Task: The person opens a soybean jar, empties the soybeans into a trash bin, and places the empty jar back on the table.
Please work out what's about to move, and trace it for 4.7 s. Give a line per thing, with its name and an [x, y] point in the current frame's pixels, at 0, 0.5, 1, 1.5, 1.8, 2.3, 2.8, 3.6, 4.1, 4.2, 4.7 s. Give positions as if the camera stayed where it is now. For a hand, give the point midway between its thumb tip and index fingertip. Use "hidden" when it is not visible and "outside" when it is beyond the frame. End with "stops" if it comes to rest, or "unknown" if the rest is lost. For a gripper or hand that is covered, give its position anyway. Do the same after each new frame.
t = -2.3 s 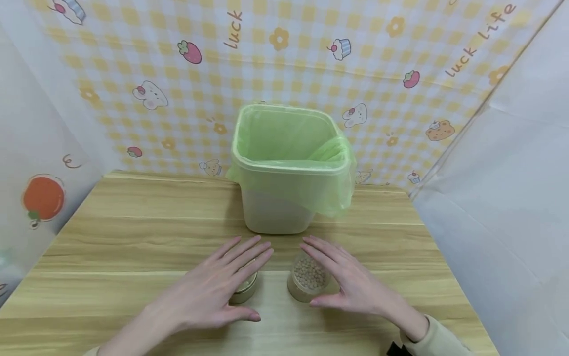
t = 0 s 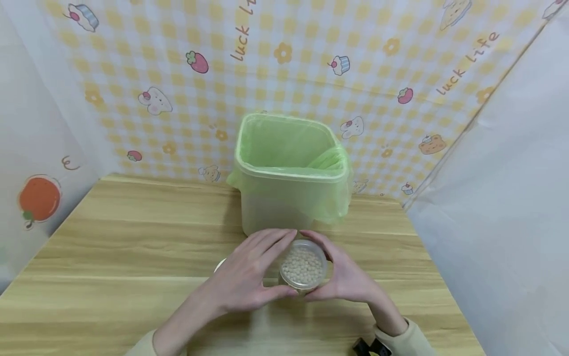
clear plastic soybean jar: [302, 269] [298, 268] [295, 261] [293, 250] [293, 247] [291, 278] [287, 258] [288, 256] [283, 281] [283, 276] [287, 254]
round translucent plastic lid: [303, 265] [298, 265] [294, 259] [293, 248] [293, 243] [289, 271] [284, 254] [286, 249] [282, 275] [281, 273] [281, 250]
left hand: [295, 264] [296, 262] [298, 260] [294, 247] [291, 241] [290, 265] [288, 254] [282, 247] [282, 275] [282, 275] [283, 251]
right hand: [301, 265] [297, 266] [290, 265] [288, 252] [288, 249] [287, 276] [279, 261] [282, 257] [280, 281] [278, 276] [277, 257]

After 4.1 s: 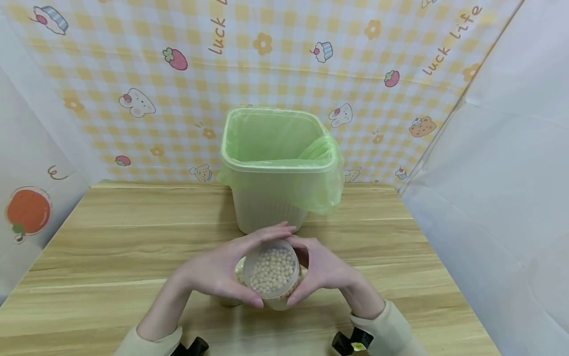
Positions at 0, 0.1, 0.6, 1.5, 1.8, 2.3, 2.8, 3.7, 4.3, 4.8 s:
clear plastic soybean jar: [275, 276] [275, 271] [277, 248] [276, 275] [276, 256] [278, 243] [279, 240] [317, 233] [346, 223] [359, 220]
round translucent plastic lid: [271, 269] [270, 267] [270, 245] [273, 266] [270, 252] [270, 238] [270, 235] [276, 234] [293, 243] [305, 259]
left hand: [273, 270] [274, 270] [275, 245] [272, 269] [272, 254] [273, 237] [271, 235] [276, 234] [291, 243] [305, 258]
right hand: [273, 275] [271, 271] [269, 252] [273, 276] [269, 261] [270, 246] [273, 244] [312, 237] [342, 225] [355, 221]

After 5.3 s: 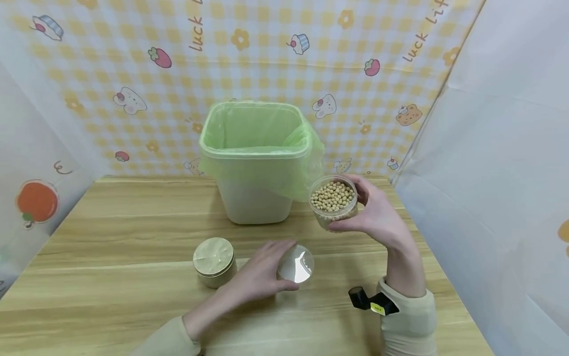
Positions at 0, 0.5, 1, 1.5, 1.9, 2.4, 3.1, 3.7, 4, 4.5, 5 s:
clear plastic soybean jar: [333, 203] [332, 202] [332, 201] [333, 197] [333, 186] [335, 162] [322, 114] [308, 92] [296, 90] [281, 94] [277, 95]
round translucent plastic lid: [295, 264] [293, 272] [291, 275] stops
left hand: [293, 265] [292, 272] [290, 277] [282, 247] [240, 198] [194, 146] [201, 142] stops
right hand: [330, 202] [328, 202] [327, 201] [328, 196] [330, 186] [331, 161] [317, 110] [302, 85] [290, 84] [273, 89] [270, 91]

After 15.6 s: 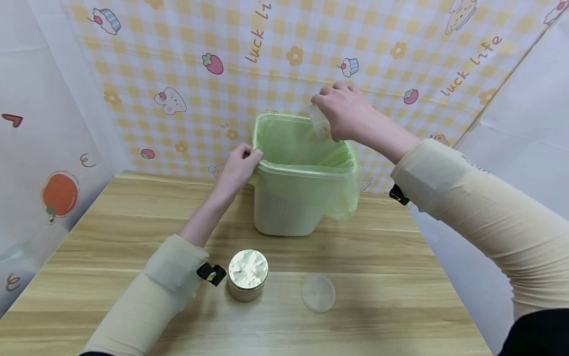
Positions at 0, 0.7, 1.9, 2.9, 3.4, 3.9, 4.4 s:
clear plastic soybean jar: [325, 120] [320, 121] [343, 115] [400, 174] [394, 217] [377, 246] [363, 269]
right hand: [325, 119] [316, 108] [342, 114] [399, 172] [391, 217] [375, 247] [363, 272]

